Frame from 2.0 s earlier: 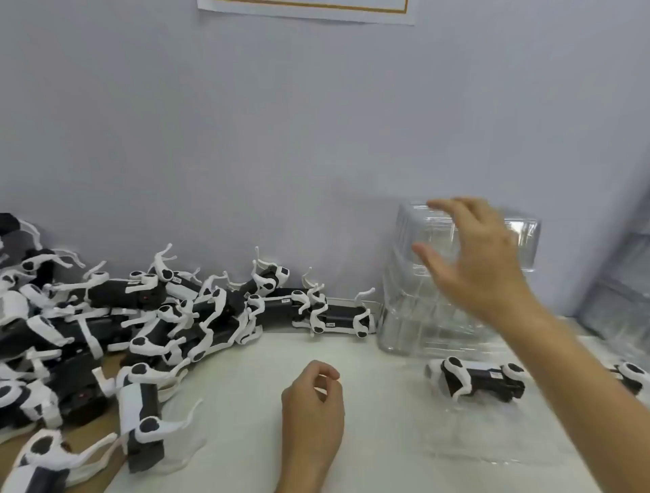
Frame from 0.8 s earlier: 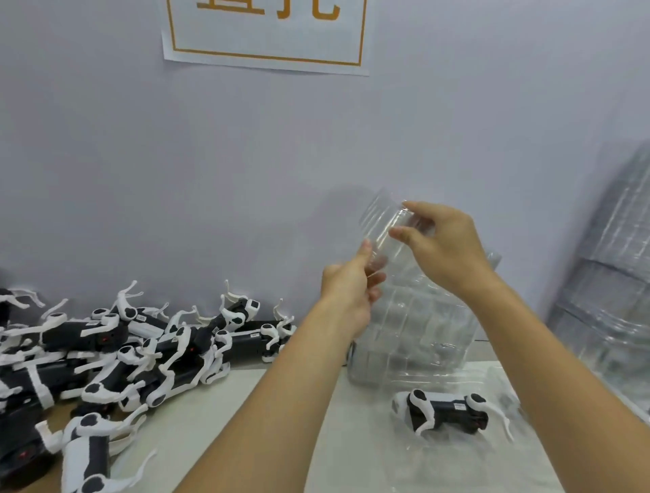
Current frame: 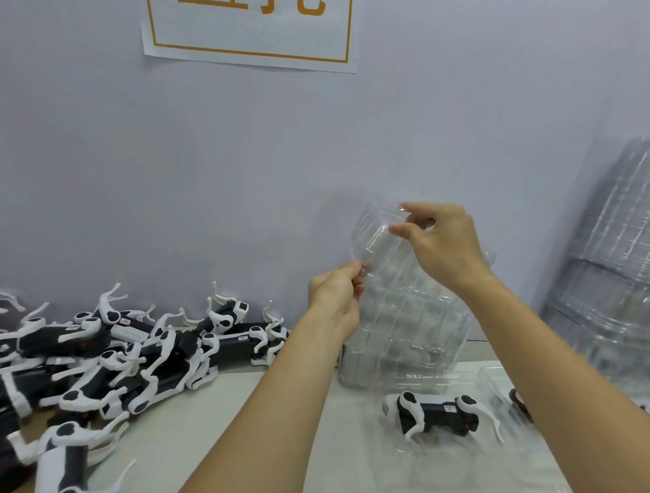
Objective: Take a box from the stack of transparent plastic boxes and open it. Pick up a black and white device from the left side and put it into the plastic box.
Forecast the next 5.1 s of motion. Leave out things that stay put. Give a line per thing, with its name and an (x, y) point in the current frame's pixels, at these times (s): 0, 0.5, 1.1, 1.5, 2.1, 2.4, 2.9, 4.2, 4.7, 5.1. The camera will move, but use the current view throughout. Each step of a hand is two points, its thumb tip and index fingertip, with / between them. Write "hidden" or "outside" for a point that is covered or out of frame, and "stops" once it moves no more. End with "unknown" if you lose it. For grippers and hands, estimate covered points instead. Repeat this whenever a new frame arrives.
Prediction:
transparent plastic box: (416, 249) (436, 157) (258, 213) (241, 398) (261, 457) (270, 459) (276, 451) (286, 451) (282, 454) (270, 463)
black and white robot dog device: (288, 357) (288, 357) (288, 357) (288, 357) (288, 357) (286, 350) (286, 324) (284, 397) (283, 409) (264, 434)
left hand: (362, 271)/(365, 269) (348, 290)/(349, 269) (244, 408)/(254, 387) (163, 429)/(177, 410) (230, 427)/(226, 385) (230, 423)/(222, 383) (231, 417)/(219, 375) (231, 400)/(221, 360) (238, 411)/(256, 379) (225, 420)/(216, 389)
right hand: (390, 225)/(396, 204) (438, 148)/(452, 119) (266, 253)/(262, 193) (200, 434)/(203, 402) (258, 394)/(252, 389) (265, 349)/(272, 332) (290, 274)/(286, 288) (287, 408)/(272, 382) (285, 418)/(275, 389) (263, 426)/(252, 399)

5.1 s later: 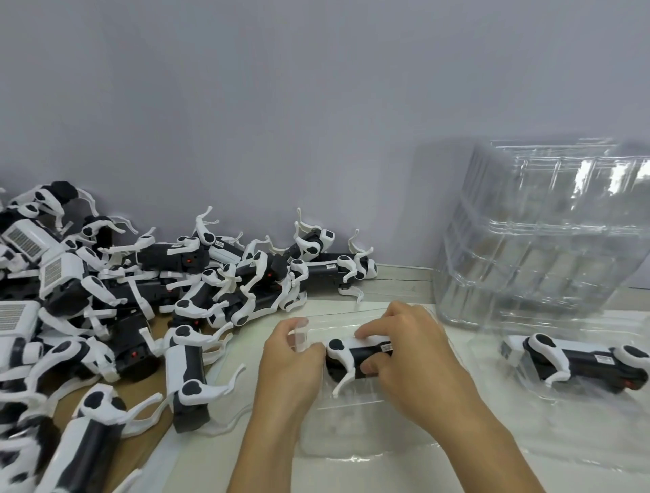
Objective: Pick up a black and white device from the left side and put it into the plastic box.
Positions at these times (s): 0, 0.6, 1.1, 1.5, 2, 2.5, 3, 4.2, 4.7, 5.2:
transparent plastic box: (374, 388) (373, 387) (375, 385) (374, 384) (376, 385) (371, 383) (381, 377) (378, 249) (340, 253) (301, 258)
black and white robot dog device: (366, 359) (367, 356) (375, 355) (371, 355) (371, 357) (369, 354) (379, 352) (347, 255) (330, 250) (313, 244)
left hand: (322, 341)/(311, 311) (331, 322)/(312, 309) (338, 323)/(325, 308) (339, 326)/(325, 308) (338, 326)/(326, 308) (327, 324)/(316, 306) (420, 383)/(385, 334) (384, 300)/(344, 242) unknown
right hand: (364, 351)/(349, 324) (363, 347)/(354, 318) (403, 329)/(398, 321) (362, 337)/(361, 315) (343, 343)/(343, 334) (395, 334)/(395, 309) (393, 332)/(393, 302) (489, 271)/(470, 248) (387, 292)/(385, 252) (379, 296)/(382, 264)

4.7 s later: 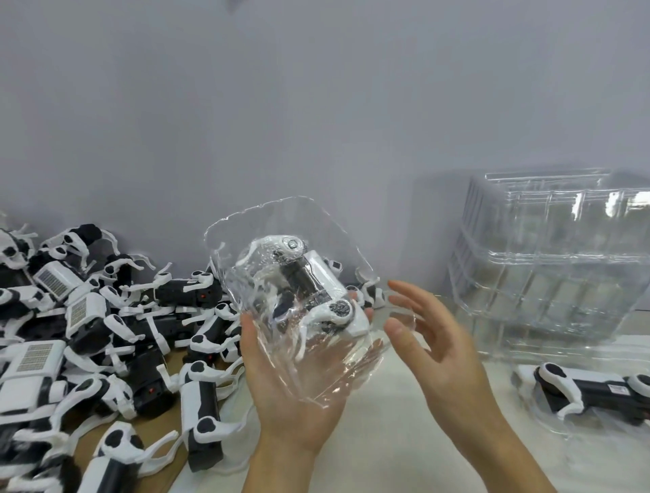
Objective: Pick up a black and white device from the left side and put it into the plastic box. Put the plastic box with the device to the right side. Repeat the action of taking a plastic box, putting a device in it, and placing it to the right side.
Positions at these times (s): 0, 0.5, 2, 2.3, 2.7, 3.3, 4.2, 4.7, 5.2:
transparent plastic box: (340, 297) (308, 300) (472, 403) (545, 407) outside outside stops
black and white robot dog device: (334, 289) (318, 285) (441, 386) (484, 390) outside outside stops
transparent plastic box: hidden hidden hidden hidden hidden (581, 216) (618, 191) (528, 191) (388, 242)
transparent plastic box: hidden hidden hidden hidden hidden hidden (625, 196) (557, 187) (408, 239)
transparent plastic box: hidden hidden hidden hidden hidden hidden (609, 197) (520, 197) (388, 245)
transparent plastic box holding a black and white device: (591, 396) (591, 396) (591, 396) outside hidden hidden hidden hidden hidden
right hand: (390, 327)/(387, 287) (384, 330)/(385, 298) (478, 302)/(471, 272) (484, 300)/(478, 268) (517, 293)/(501, 268) (550, 293)/(555, 267) (582, 250)/(549, 236) (484, 233)/(471, 240) (408, 285)/(408, 290)

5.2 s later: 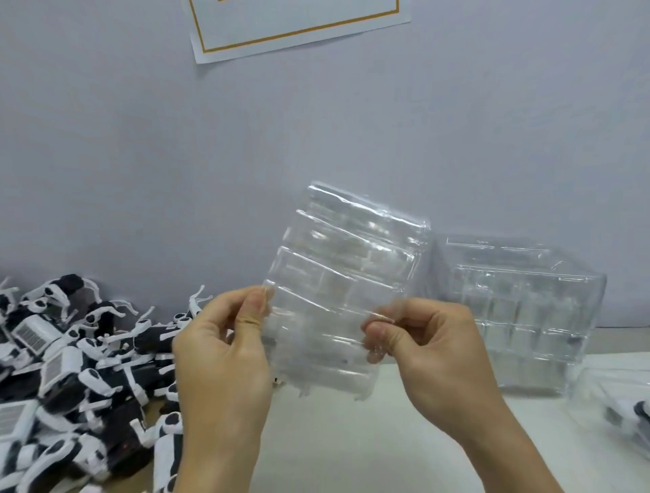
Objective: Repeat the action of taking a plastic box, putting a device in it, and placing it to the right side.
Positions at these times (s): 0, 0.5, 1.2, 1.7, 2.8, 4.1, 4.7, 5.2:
transparent plastic box: (340, 290) (306, 347) (322, 352) (336, 354) (332, 450) (354, 451) (356, 448) (381, 451)
black and white robot dog device: (312, 342) (312, 342) (312, 342) (312, 342) (312, 342) (304, 344) (332, 298) (362, 362)
transparent plastic box: (347, 293) (553, 207) (519, 243) (518, 256) stops
transparent plastic box: (343, 291) (310, 346) (331, 349) (347, 351) (507, 195) (503, 202) stops
left hand: (251, 289)/(274, 294) (251, 342)/(272, 345) (270, 345)/(287, 348) (287, 341)/(302, 345) (325, 457)/(325, 434) (299, 392)/(299, 388) (304, 395)/(305, 391) (315, 400)/(316, 370)
right hand: (368, 327)/(363, 335) (499, 251)/(500, 246) (499, 271)/(494, 305) (352, 363)/(346, 379) (495, 217)/(491, 223) (314, 349)/(314, 327) (344, 311)/(344, 301) (368, 387)/(345, 358)

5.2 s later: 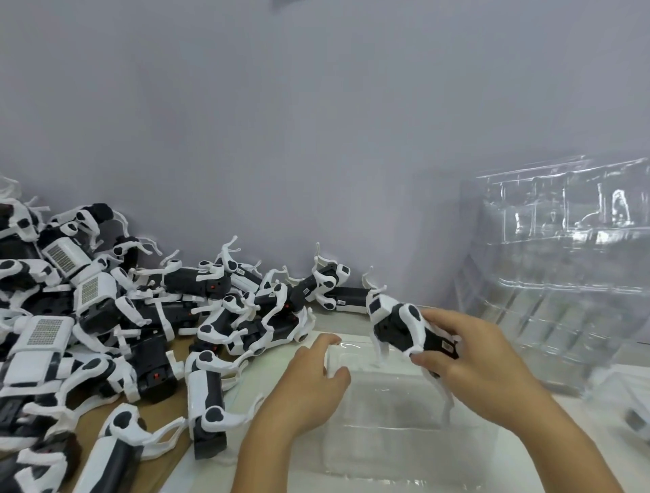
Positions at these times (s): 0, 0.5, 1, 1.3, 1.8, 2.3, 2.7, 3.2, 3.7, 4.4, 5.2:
transparent plastic box: (406, 417) (405, 425) (398, 419) (400, 417) (401, 416) (396, 412) (392, 403) (391, 395) stops
black and white robot dog device: (411, 330) (395, 374) (394, 384) (392, 383) (391, 388) (398, 387) (397, 379) (395, 373) (396, 375) (392, 375) (404, 375)
left hand: (346, 361)/(347, 334) (348, 357)/(353, 334) (356, 349)/(345, 340) (354, 351)/(346, 340) (364, 346)/(359, 338) (378, 360)/(368, 365) (373, 353)/(366, 361) (378, 357)/(367, 360) (357, 331)/(357, 324) (351, 331)/(353, 323) (440, 399)/(417, 338)
right hand: (407, 356)/(394, 324) (397, 394)/(391, 363) (397, 386)/(384, 371) (398, 386)/(400, 385) (392, 383)/(374, 356) (397, 369)/(397, 345) (417, 353)/(422, 349) (414, 354)/(422, 350) (412, 358)/(421, 336) (361, 381)/(356, 361) (415, 340)/(407, 341)

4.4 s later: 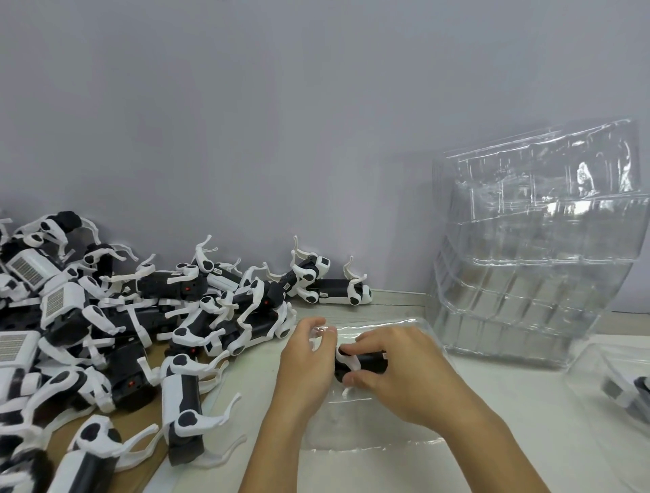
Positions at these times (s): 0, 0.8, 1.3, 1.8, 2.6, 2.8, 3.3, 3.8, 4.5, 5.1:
transparent plastic box: (374, 384) (371, 385) (362, 358) (374, 306) (308, 280) (311, 283) (331, 271) (379, 291) (386, 295) (377, 332)
black and white robot dog device: (371, 364) (380, 363) (369, 346) (359, 298) (323, 268) (328, 272) (345, 274) (354, 291) (366, 290) (367, 334)
left hand: (329, 323)/(331, 314) (416, 384)/(394, 324) (395, 389)/(379, 327) (388, 361)/(370, 300) (274, 278)/(329, 272) (279, 281)/(331, 271) (316, 279)/(336, 268) (369, 306)/(349, 276) (372, 308)/(359, 273) (396, 379)/(381, 317)
right hand: (338, 372)/(333, 352) (392, 326)/(384, 328) (414, 300)/(401, 296) (432, 290)/(416, 278) (374, 308)/(371, 283) (375, 314)/(371, 287) (379, 309)/(376, 282) (375, 311)/(379, 285) (374, 330)/(370, 325) (459, 277)/(439, 269)

